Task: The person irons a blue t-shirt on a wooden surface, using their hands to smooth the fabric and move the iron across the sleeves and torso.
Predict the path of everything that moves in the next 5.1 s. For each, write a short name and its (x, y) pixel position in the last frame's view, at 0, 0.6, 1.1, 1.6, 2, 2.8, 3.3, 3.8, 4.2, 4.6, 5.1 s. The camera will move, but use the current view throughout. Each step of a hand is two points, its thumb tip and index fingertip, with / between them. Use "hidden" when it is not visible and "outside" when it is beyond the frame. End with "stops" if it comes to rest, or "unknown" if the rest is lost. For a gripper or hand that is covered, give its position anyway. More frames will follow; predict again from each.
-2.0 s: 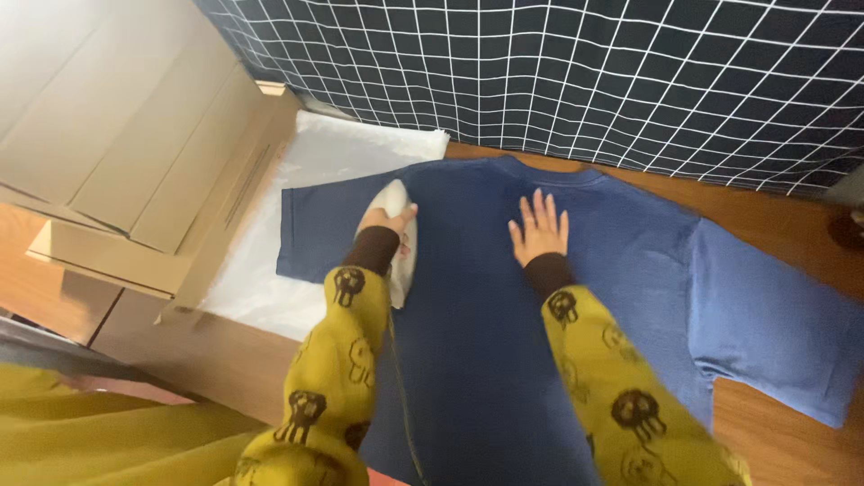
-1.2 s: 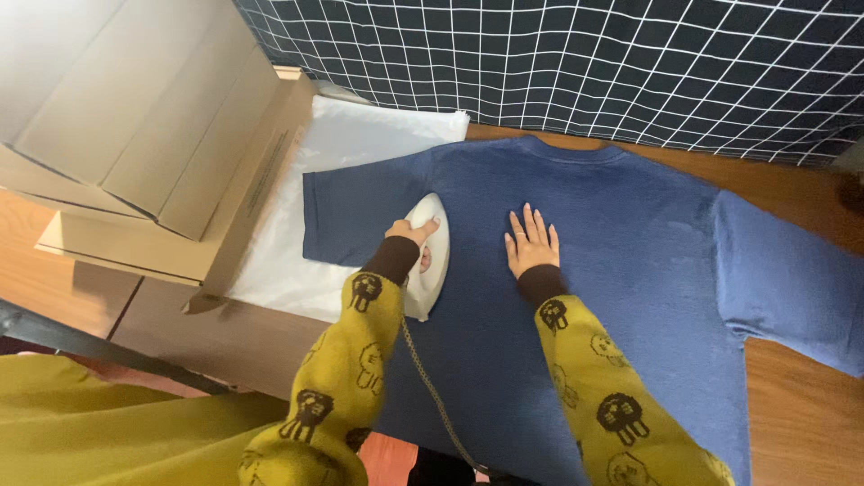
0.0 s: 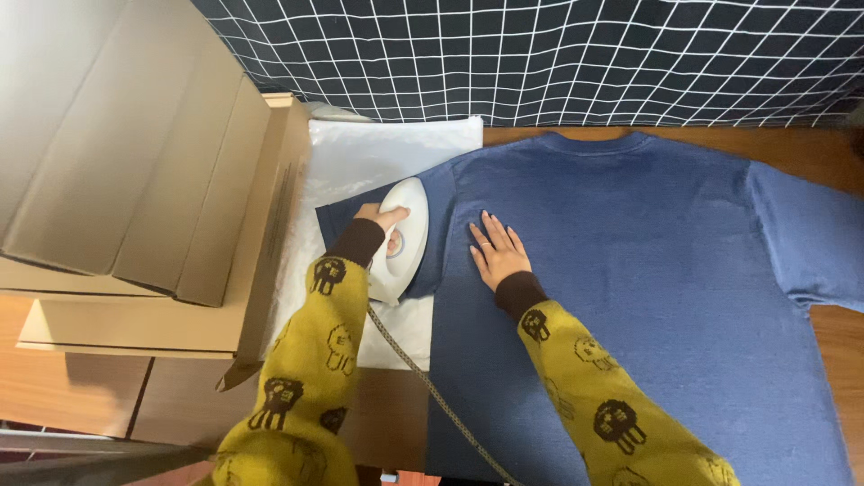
white corded iron: (400, 240) (338, 253) (407, 248) (422, 221) (408, 223) (336, 246) (501, 245) (809, 374) outside outside outside
left hand: (412, 215)/(400, 219) (345, 224)/(332, 233) (423, 231)/(410, 231) (437, 195)/(421, 199) (422, 193)/(404, 197) (359, 218)/(347, 230) (545, 254)/(516, 274) (738, 379)/(746, 377) (663, 475)/(670, 480) outside (586, 470)/(604, 481)
right hand: (472, 249)/(471, 226) (472, 250)/(470, 225) (473, 249)/(472, 225) (473, 249)/(472, 223) (473, 248)/(472, 224) (472, 249)/(472, 225) (542, 256)/(522, 248) outside/(856, 387) outside outside outside

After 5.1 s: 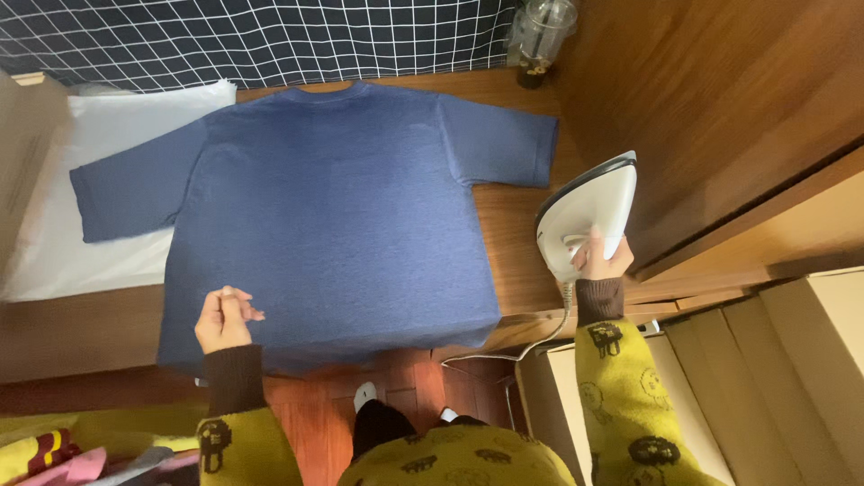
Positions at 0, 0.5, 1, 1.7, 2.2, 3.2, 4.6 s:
left hand: (225, 291)/(248, 300) (244, 307)/(263, 318) (201, 341)/(207, 349) (184, 360)/(162, 365) (175, 360)/(160, 372) (139, 350)/(116, 358) (169, 223)/(156, 228)
right hand: (595, 228)/(593, 236) (575, 258)/(617, 246) (496, 310)/(518, 304) (510, 313)/(526, 319) (512, 316)/(522, 320) (516, 293)/(534, 290) (486, 184)/(495, 185)

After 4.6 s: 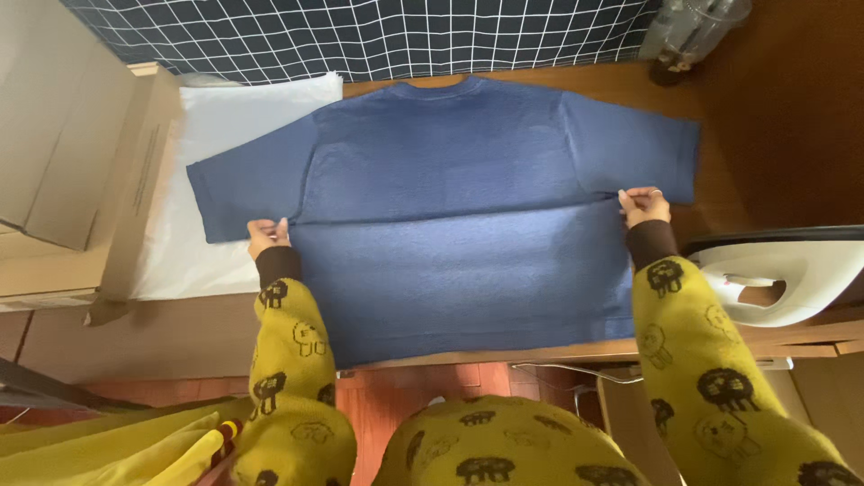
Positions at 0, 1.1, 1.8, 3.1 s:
white corded iron: (776, 278) (776, 278) (776, 278) (502, 294)
left hand: (284, 222)/(272, 227) (341, 257)/(320, 243) (451, 274)/(445, 282) (417, 262)/(407, 239)
right hand: (618, 196)/(628, 197) (596, 237)/(614, 212) (707, 308)/(737, 319) (488, 275)/(490, 267)

